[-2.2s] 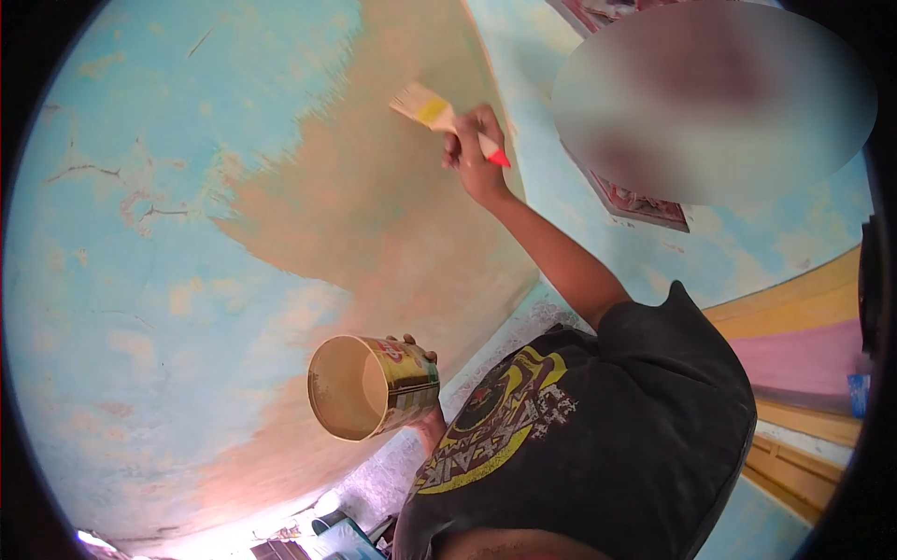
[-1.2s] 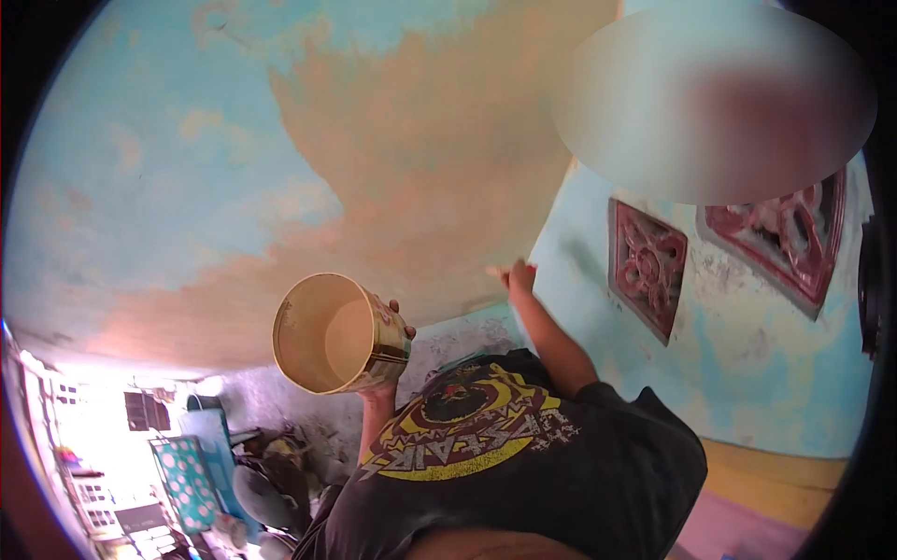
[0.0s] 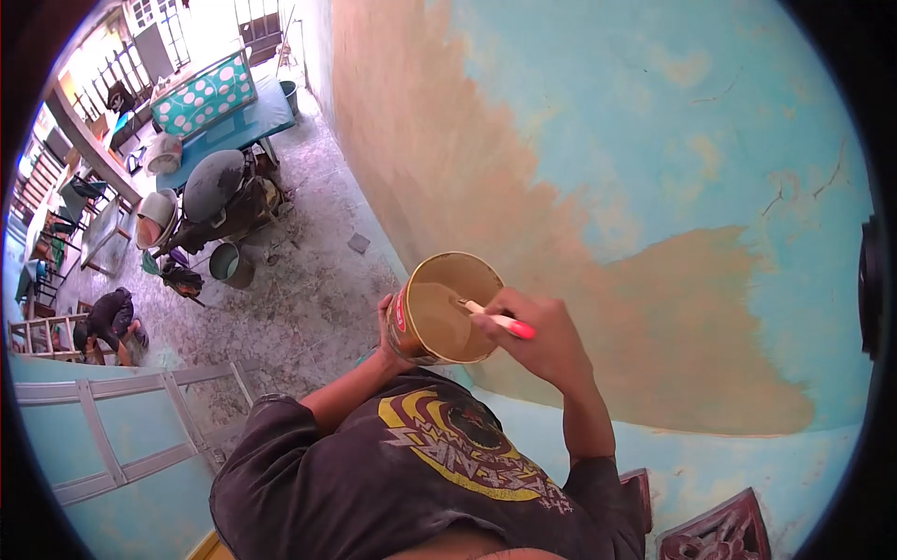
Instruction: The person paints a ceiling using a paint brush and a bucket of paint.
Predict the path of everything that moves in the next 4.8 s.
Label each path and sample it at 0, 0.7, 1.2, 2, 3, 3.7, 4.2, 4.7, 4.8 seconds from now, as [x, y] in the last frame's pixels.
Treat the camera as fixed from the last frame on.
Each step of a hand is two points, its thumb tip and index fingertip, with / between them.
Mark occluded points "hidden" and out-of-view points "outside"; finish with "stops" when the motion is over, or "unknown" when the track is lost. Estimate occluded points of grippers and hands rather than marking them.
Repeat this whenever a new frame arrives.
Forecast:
gold paint bucket: [446, 309] [461, 275] [466, 257] [486, 262] [484, 255] [476, 242] [469, 244] [470, 254] [469, 253]
wooden paint brush with red tip: [488, 315] [477, 270] [540, 279] [564, 289] [689, 253] [712, 227] [602, 277] [586, 277] [594, 281]
left hand: [387, 294]/[432, 287] [408, 247]/[449, 249] [413, 227]/[452, 233] [441, 229]/[472, 237] [449, 228]/[482, 242] [442, 215]/[478, 227] [430, 218]/[466, 228] [427, 226]/[461, 232] [425, 225]/[457, 231]
right hand: [480, 315]/[503, 315] [475, 278]/[484, 268] [550, 295]/[551, 295] [582, 302]/[574, 310] [682, 260]/[679, 274] [708, 229]/[704, 247] [607, 275]/[602, 288] [588, 279]/[585, 289] [597, 280]/[593, 291]

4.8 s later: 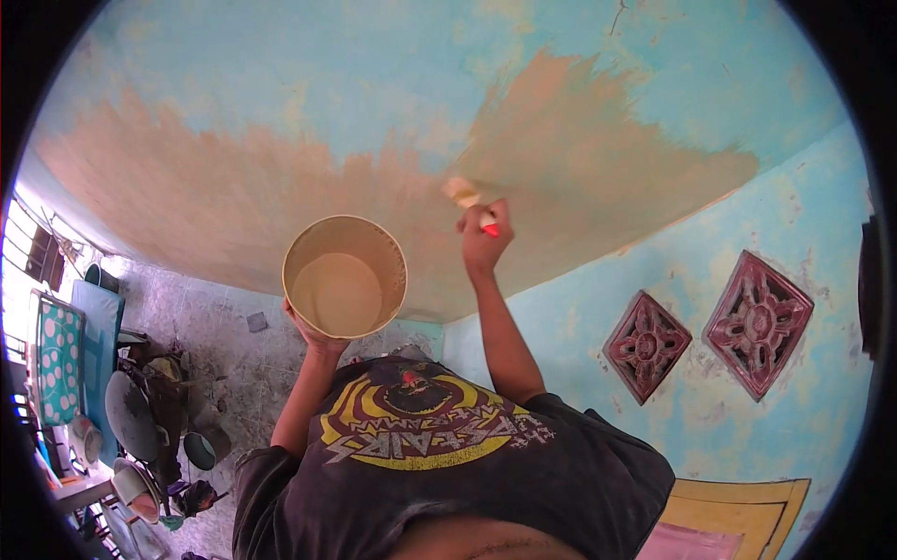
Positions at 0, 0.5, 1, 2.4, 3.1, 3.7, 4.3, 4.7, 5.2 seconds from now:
gold paint bucket: [345, 277] [339, 274] [339, 283] [322, 280] [341, 280] [354, 288] [370, 272] [373, 268] [372, 280]
wooden paint brush with red tip: [474, 206] [481, 202] [504, 149] [425, 214] [465, 204] [377, 304] [421, 266] [426, 264] [452, 267]
left hand: [290, 295]/[317, 270] [290, 291]/[326, 268] [301, 301]/[334, 271] [285, 296]/[314, 271] [283, 289]/[312, 260] [312, 290]/[344, 270] [297, 282]/[334, 255] [306, 278]/[345, 249] [308, 287]/[346, 262]
right hand: [475, 203]/[481, 216] [487, 199]/[493, 207] [501, 157]/[505, 173] [422, 225]/[425, 226] [463, 223]/[470, 217] [383, 303]/[386, 298] [429, 281]/[421, 261] [430, 272]/[433, 256] [459, 270]/[462, 259]

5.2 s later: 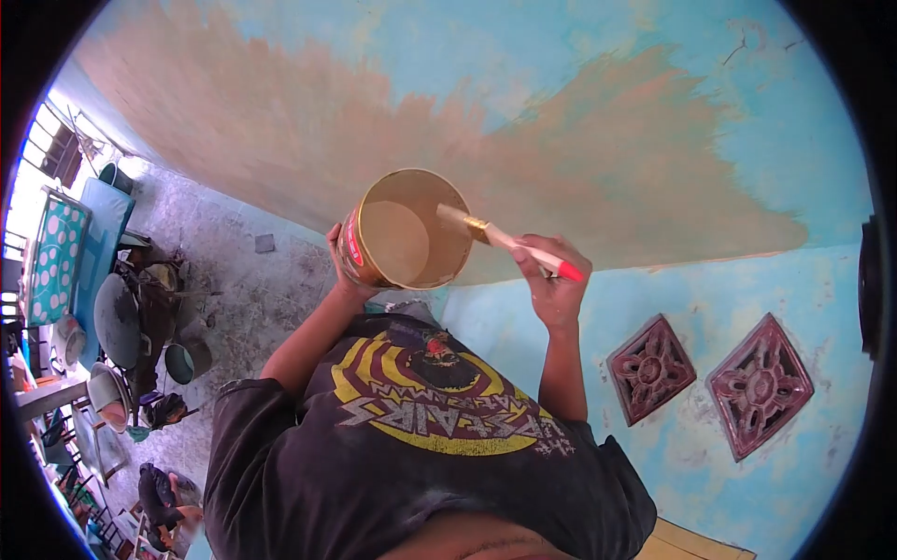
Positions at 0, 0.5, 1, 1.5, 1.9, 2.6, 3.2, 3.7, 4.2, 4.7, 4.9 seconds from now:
gold paint bucket: [406, 230] [406, 227] [396, 218] [387, 212] [385, 210] [384, 212] [373, 214] [384, 216] [377, 218] [369, 217] [366, 211]
wooden paint brush with red tip: [509, 242] [506, 245] [504, 253] [496, 245] [485, 244] [527, 191] [667, 69] [571, 112] [503, 169] [542, 123] [516, 130]
left hand: [336, 222]/[383, 205] [336, 221]/[379, 204] [330, 217]/[375, 198] [322, 214]/[364, 193] [316, 211]/[357, 189] [317, 213]/[359, 191] [306, 225]/[340, 200] [310, 224]/[347, 199] [307, 227]/[341, 201] [301, 230]/[331, 205] [298, 228]/[324, 202]
right hand: [515, 248]/[521, 237] [535, 247]/[534, 259] [521, 248]/[533, 265] [512, 250]/[514, 256] [498, 247]/[505, 256] [528, 198]/[539, 203] [654, 89]/[655, 80] [572, 111]/[578, 113] [509, 175]/[509, 178] [543, 145]/[539, 136] [521, 134]/[524, 137]

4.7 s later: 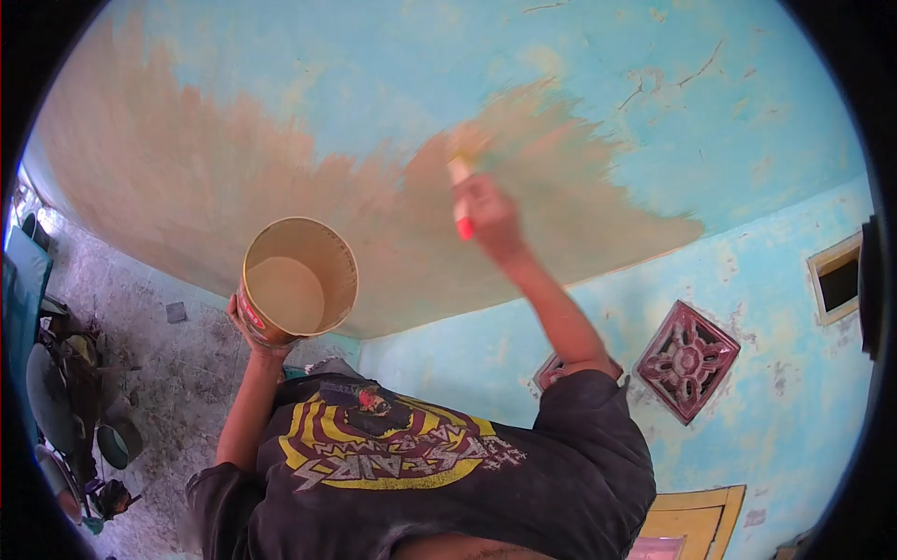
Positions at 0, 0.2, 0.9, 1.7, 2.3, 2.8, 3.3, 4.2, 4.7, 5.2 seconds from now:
gold paint bucket: [299, 279] [294, 273] [283, 273] [284, 260] [278, 264] [278, 263] [276, 264] [265, 261] stops
wooden paint brush with red tip: [461, 179] [440, 187] [388, 223] [405, 218] [406, 190] [580, 83] [436, 150] [400, 188] [408, 163] [374, 199]
left hand: [233, 295]/[260, 268] [230, 293]/[253, 265] [219, 297]/[247, 266] [217, 291]/[242, 259] [218, 297]/[242, 262] [219, 295]/[244, 263] [225, 303]/[233, 273] [204, 303]/[226, 266] [205, 292]/[228, 253] [217, 295]/[228, 264]
right hand: [462, 199]/[459, 191] [444, 191]/[447, 194] [389, 230]/[386, 227] [408, 228]/[409, 226] [414, 209]/[400, 199] [567, 91]/[568, 86] [432, 151]/[435, 150] [398, 204]/[397, 198] [408, 168]/[407, 162] [379, 208]/[368, 200]

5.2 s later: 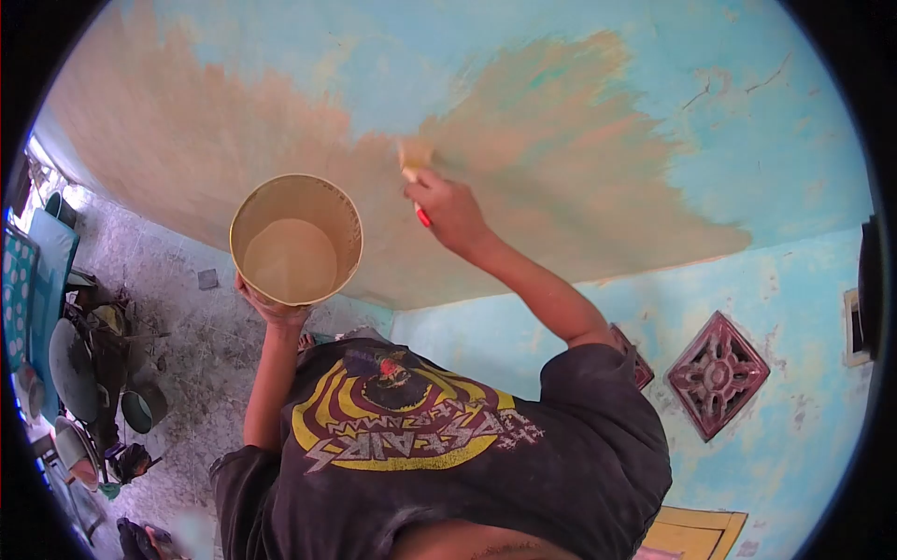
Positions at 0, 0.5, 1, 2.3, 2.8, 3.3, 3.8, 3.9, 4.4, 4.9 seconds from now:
gold paint bucket: [296, 241] [292, 237] [296, 238] [309, 248] [276, 261] [253, 281] [265, 266] [273, 266] [375, 287] [419, 302]
wooden paint brush with red tip: [416, 182] [677, 90] [616, 120] [682, 154] [453, 241] [594, 218] [466, 294] [463, 329] [490, 341] [583, 294]
left hand: [247, 278]/[259, 245] [247, 267]/[269, 230] [249, 266]/[275, 229] [262, 271]/[294, 240] [251, 276]/[288, 247] [244, 288]/[276, 250] [242, 275]/[288, 229] [248, 275]/[297, 226] [358, 302]/[399, 250] [397, 313]/[430, 282]
right hand: [422, 192]/[410, 183] [670, 69]/[668, 92] [612, 122]/[614, 113] [677, 156]/[682, 145] [446, 261]/[440, 251] [588, 208]/[589, 205] [461, 295]/[461, 291] [458, 329]/[461, 319] [485, 339]/[486, 337] [596, 297]/[583, 286]

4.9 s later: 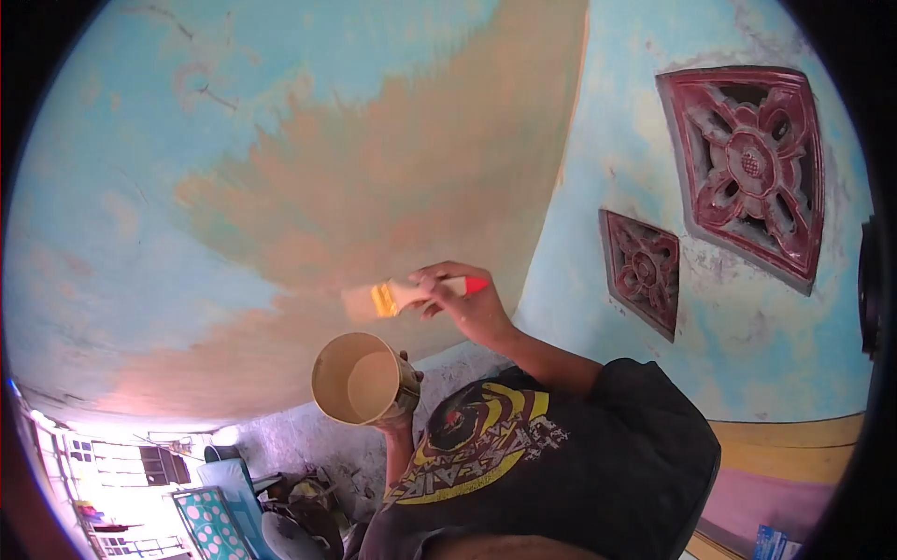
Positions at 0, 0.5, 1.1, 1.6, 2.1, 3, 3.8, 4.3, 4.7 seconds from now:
gold paint bucket: [363, 379] [381, 366] [379, 374] [353, 385] [316, 399] [315, 395] [316, 387] [307, 392] [306, 407]
wooden paint brush with red tip: [412, 294] [369, 372] [368, 383] [309, 402] [287, 397] [306, 384] [305, 375] [265, 320] [286, 322]
left hand: [347, 401]/[364, 358] [353, 394]/[366, 357] [349, 406]/[355, 375] [321, 413]/[326, 385] [295, 429]/[295, 398] [294, 425]/[294, 398] [294, 428]/[298, 394] [289, 432]/[291, 400] [293, 446]/[289, 418]
right hand: [426, 283]/[416, 280] [366, 380]/[376, 364] [371, 389]/[373, 378] [308, 413]/[311, 399] [294, 401]/[287, 392] [309, 383]/[313, 374] [311, 372]/[314, 365] [272, 323]/[278, 315] [296, 317]/[293, 321]

